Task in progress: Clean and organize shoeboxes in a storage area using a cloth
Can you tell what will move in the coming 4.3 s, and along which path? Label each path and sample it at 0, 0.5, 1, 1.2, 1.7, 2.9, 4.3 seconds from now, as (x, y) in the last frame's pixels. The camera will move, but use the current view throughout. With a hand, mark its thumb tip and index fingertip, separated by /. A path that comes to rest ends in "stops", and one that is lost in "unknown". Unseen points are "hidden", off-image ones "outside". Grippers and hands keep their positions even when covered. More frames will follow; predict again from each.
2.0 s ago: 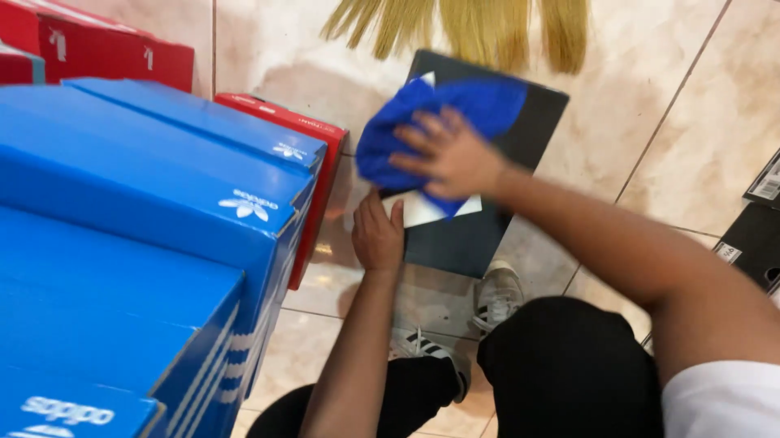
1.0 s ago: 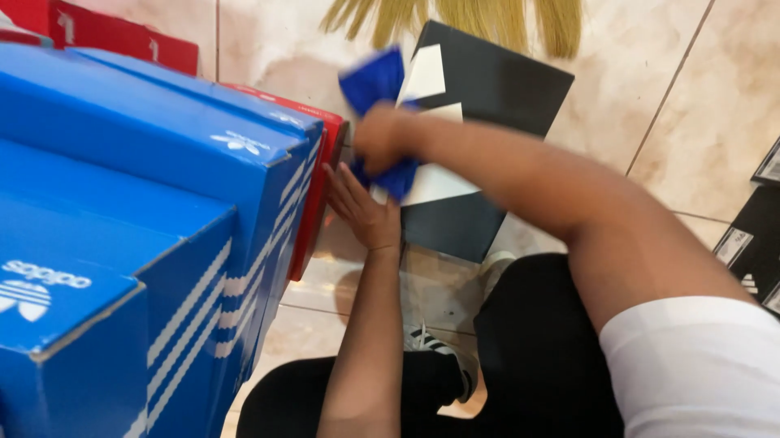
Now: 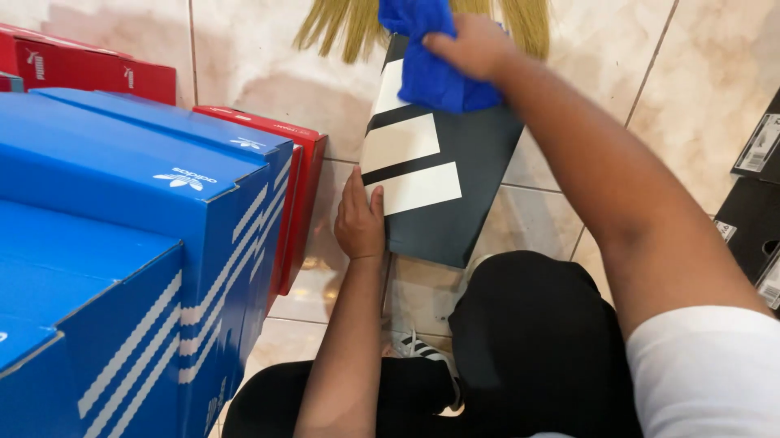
blue cleaning cloth: (436, 61) (521, 98) (533, 108) (511, 130) (485, 235) (336, 204) (545, 119)
black Adidas shoebox: (439, 152) (441, 142) (440, 144) (427, 136) (438, 141) (424, 143) (490, 187)
left hand: (381, 186)/(354, 166) (381, 184)/(357, 161) (380, 184)/(358, 163) (375, 182)/(349, 164) (381, 179)/(356, 160) (370, 236)/(351, 237) (570, 163)/(566, 103)
right hand: (433, 38)/(448, 24) (531, 118)/(527, 116) (524, 112)/(518, 113) (493, 154)/(491, 151) (485, 251)/(486, 255) (436, 95)/(464, 47) (592, 68)/(570, 62)

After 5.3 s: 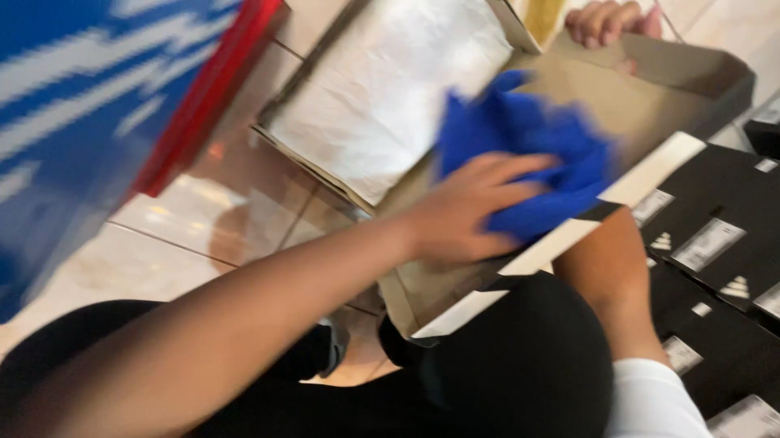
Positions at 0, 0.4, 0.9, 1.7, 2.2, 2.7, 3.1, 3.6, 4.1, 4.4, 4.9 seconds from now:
blue cleaning cloth: (524, 152) (370, 155) (297, 179) (285, 201) (318, 353) hidden hidden hidden hidden hidden hidden
black Adidas shoebox: (469, 158) (424, 113) (386, 67) (409, 137) (470, 219) outside outside outside outside outside outside
left hand: (508, 240)/(545, 194) (361, 164)/(353, 146) (294, 158)/(262, 150) (279, 176)/(288, 193) (331, 333)/(331, 327) unknown
right hand: (622, 40)/(600, 30) (573, 11)/outside (462, 6)/outside (538, 110)/(545, 53) outside unknown

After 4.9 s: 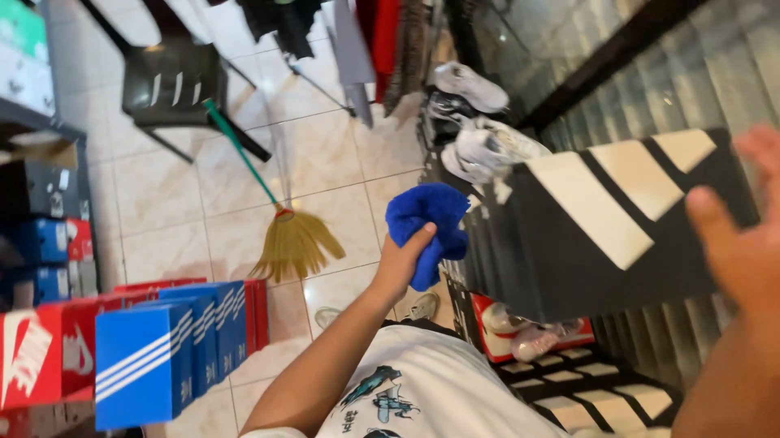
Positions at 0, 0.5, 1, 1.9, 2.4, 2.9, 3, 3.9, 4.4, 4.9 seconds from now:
blue cleaning cloth: (428, 225) (177, 293) (128, 358) (93, 399) (118, 372) (102, 347) (103, 356) (103, 350) (107, 416) (93, 411)
blue Adidas shoebox: (144, 365) (144, 365) (144, 365) (144, 365) (139, 356) (142, 361) (142, 362) (135, 367) (141, 367) (130, 376)
left hand: (426, 230)/(431, 225) (184, 300)/(198, 276) (144, 343)/(154, 327) (151, 425)/(158, 424) (141, 424)/(159, 413) (141, 414)/(158, 409) (142, 413)/(159, 410) (133, 422)/(149, 418) (133, 413)/(149, 421) (122, 424)/(146, 429)
right hand: (695, 202)/(729, 149) (184, 331)/(169, 280) (134, 375)/(103, 360) (131, 401)/(106, 398) (160, 399)/(138, 408) (129, 353)/(104, 358) (131, 370)/(104, 372) (146, 365)/(116, 372) (89, 437)/(114, 411) (86, 430)/(106, 408)

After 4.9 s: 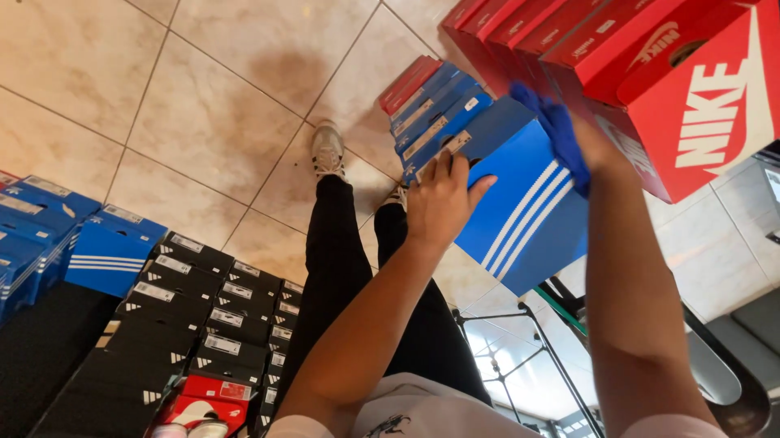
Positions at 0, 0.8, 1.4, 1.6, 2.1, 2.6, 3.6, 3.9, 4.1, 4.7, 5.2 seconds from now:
blue cleaning cloth: (557, 134) (583, 237) (544, 252) (595, 256) (504, 278) (359, 192) (548, 282) (588, 301) (615, 298) (674, 213) (657, 181)
blue Adidas shoebox: (524, 201) (501, 198) (514, 196) (534, 205) (538, 210) (529, 207) (538, 215) (569, 246) (599, 277) (649, 202) (686, 188)
left hand: (495, 177)/(454, 158) (477, 169)/(455, 159) (486, 169)/(464, 163) (492, 176)/(466, 164) (497, 176)/(485, 150) (482, 174)/(472, 144) (481, 176)/(484, 153) (539, 193)/(512, 154) (660, 234)/(613, 183) (683, 73)/(724, 33) (708, 69)/(717, 45)
right hand: (555, 97)/(540, 123) (550, 246)/(595, 233) (540, 265)/(539, 258) (602, 270)/(596, 259) (499, 287)/(498, 275) (403, 222)/(400, 207) (540, 300)/(553, 281) (598, 316)/(594, 286) (639, 310)/(631, 284) (644, 197)/(691, 213) (614, 163)/(651, 165)

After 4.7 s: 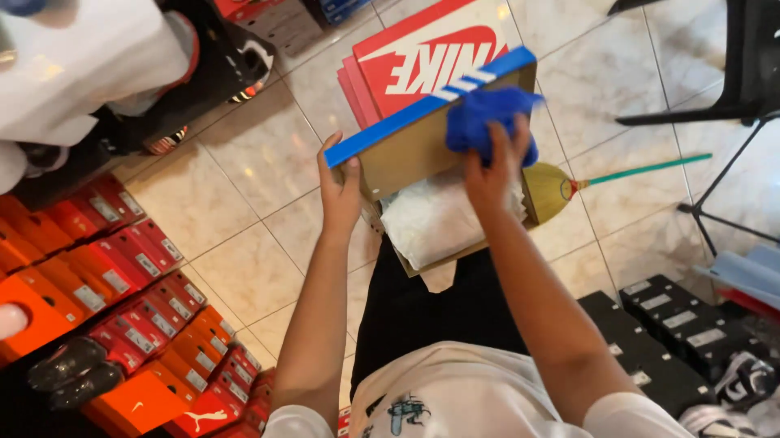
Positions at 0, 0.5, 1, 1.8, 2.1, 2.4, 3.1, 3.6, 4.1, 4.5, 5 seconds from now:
blue cleaning cloth: (491, 124) (462, 125) (458, 111) (475, 121) (411, 192) (614, 261) (575, 206) (539, 275) (380, 387) (325, 422) (383, 417)
blue Adidas shoebox: (439, 176) (435, 137) (443, 140) (442, 138) (458, 144) (480, 202) (484, 221) (408, 424) outside outside outside
left hand: (353, 156)/(338, 133) (353, 146)/(346, 132) (340, 158)/(334, 150) (344, 159)/(337, 150) (356, 180)/(340, 168) (410, 282)/(438, 263) (433, 226)/(394, 217) (385, 379)/(344, 351) outside outside outside/(412, 426)
right hand: (469, 139)/(491, 118) (432, 154)/(439, 136) (418, 145)/(430, 116) (431, 149)/(474, 126) (433, 221)/(432, 203) (623, 228)/(616, 239) (536, 199)/(529, 170) (498, 280)/(485, 240) (352, 415)/(341, 371) outside/(311, 416) (375, 436)/(373, 417)

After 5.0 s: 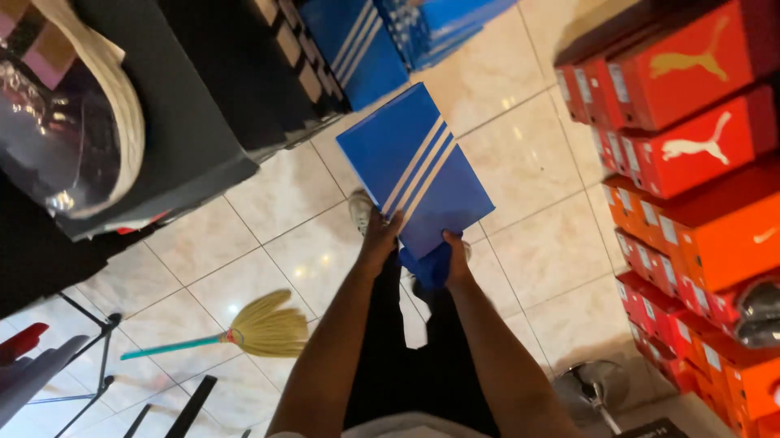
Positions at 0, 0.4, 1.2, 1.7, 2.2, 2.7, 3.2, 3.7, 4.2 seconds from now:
blue cleaning cloth: (427, 265) (422, 198) (391, 143) (373, 102) (407, 154) (307, 115) (342, 113) (317, 192) outside
blue Adidas shoebox: (416, 170) (381, 84) (349, 23) (339, 12) outside outside outside hidden hidden
black Adidas shoebox: (110, 122) (110, 122) (110, 122) (110, 122) (110, 122) (39, 30) outside outside hidden
left hand: (397, 208)/(382, 197) (393, 156)/(380, 156) (371, 115)/(351, 103) (370, 102)/(355, 95) (309, 231)/(294, 228) (112, 205)/(129, 176) (128, 194)/(93, 177) (230, 269)/(248, 244) outside
right hand: (442, 225)/(440, 219) (425, 172)/(428, 172) (397, 114)/(400, 118) (370, 83)/(371, 85) (389, 140)/(389, 138) (261, 60)/(254, 47) (307, 49)/(305, 35) (269, 183)/(289, 180) outside

